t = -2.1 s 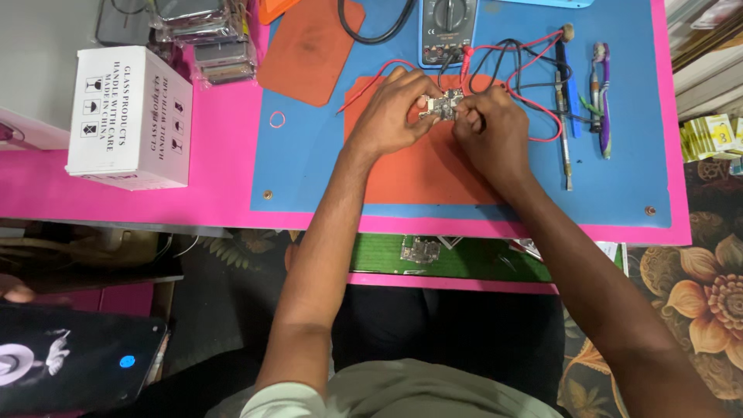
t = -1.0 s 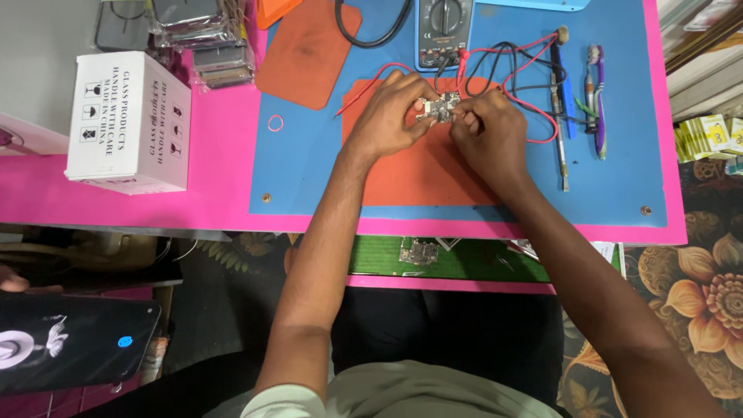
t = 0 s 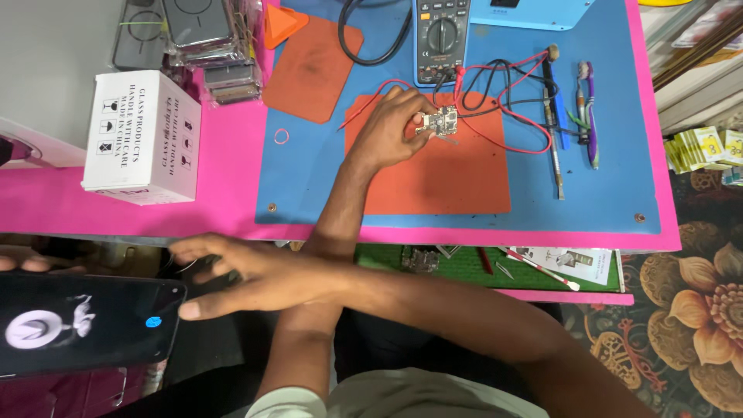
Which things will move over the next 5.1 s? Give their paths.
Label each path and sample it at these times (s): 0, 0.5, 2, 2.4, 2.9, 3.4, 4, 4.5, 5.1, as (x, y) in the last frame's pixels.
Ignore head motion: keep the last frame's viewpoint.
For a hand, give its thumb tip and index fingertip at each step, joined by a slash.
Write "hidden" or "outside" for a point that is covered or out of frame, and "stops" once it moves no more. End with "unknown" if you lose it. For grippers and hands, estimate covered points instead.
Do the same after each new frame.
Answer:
left hand: (431, 133)/(430, 115) (431, 135)/(431, 116) (427, 135)/(430, 115) (423, 132)/(433, 112) (433, 124)/(427, 105) (435, 144)/(432, 104) (430, 139)/(440, 98) stops
right hand: (194, 312)/(173, 248) (171, 339)/(147, 313) (450, 140)/(454, 135) (459, 125)/(461, 121) (462, 131)/(467, 130) (463, 113)/(472, 115) (451, 129)/(450, 123) stops

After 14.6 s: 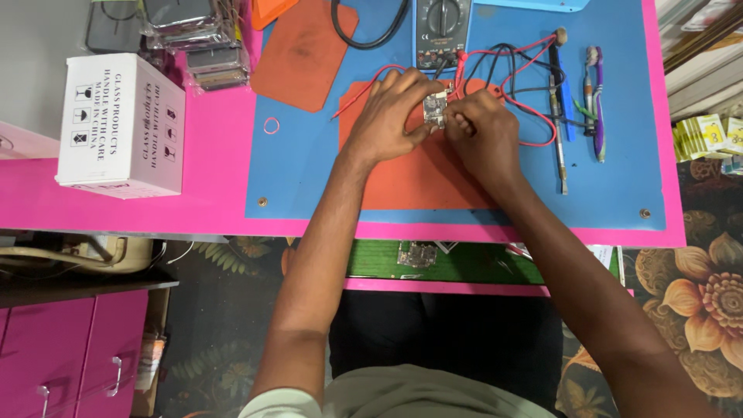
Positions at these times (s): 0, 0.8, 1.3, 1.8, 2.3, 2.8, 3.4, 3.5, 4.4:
left hand: (426, 132)/(442, 86) (426, 132)/(440, 86) (438, 118)/(431, 69) (437, 122)/(412, 93) (420, 103)/(428, 90) (416, 110)/(431, 102) (417, 112)/(430, 102) (419, 112)/(431, 102) (421, 119)/(431, 109)
right hand: (452, 117)/(451, 111) (454, 115)/(453, 108) (459, 111)/(462, 107) (454, 103)/(461, 97) (449, 113)/(451, 108) (451, 118)/(451, 113) stops

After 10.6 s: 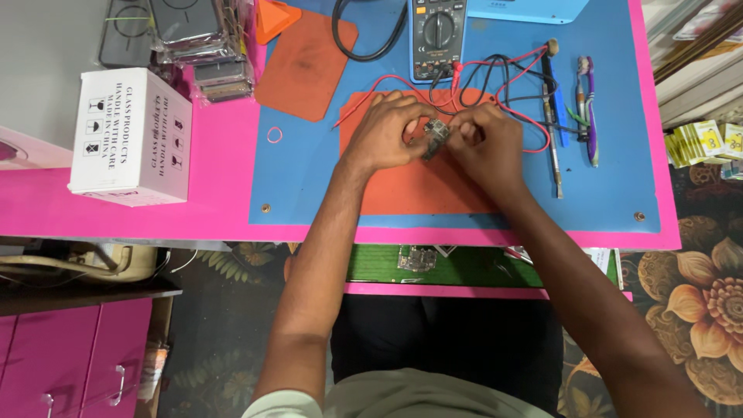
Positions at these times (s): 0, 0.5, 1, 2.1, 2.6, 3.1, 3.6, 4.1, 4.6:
thin metal blade tool: (448, 127) (445, 114) (441, 125) (435, 139) (440, 128) (443, 124) (462, 90) (463, 91) (460, 120)
left hand: (427, 143)/(436, 117) (400, 136)/(439, 106) (428, 154)/(428, 122) (415, 160)/(428, 110) (424, 155)/(431, 109) stops
right hand: (453, 131)/(455, 126) (457, 123)/(461, 121) (453, 128)/(455, 124) (439, 144)/(441, 136) (446, 134)/(445, 127) (449, 126)/(447, 117) (468, 102)/(468, 93) (470, 99)/(476, 83) (480, 120)/(478, 125)

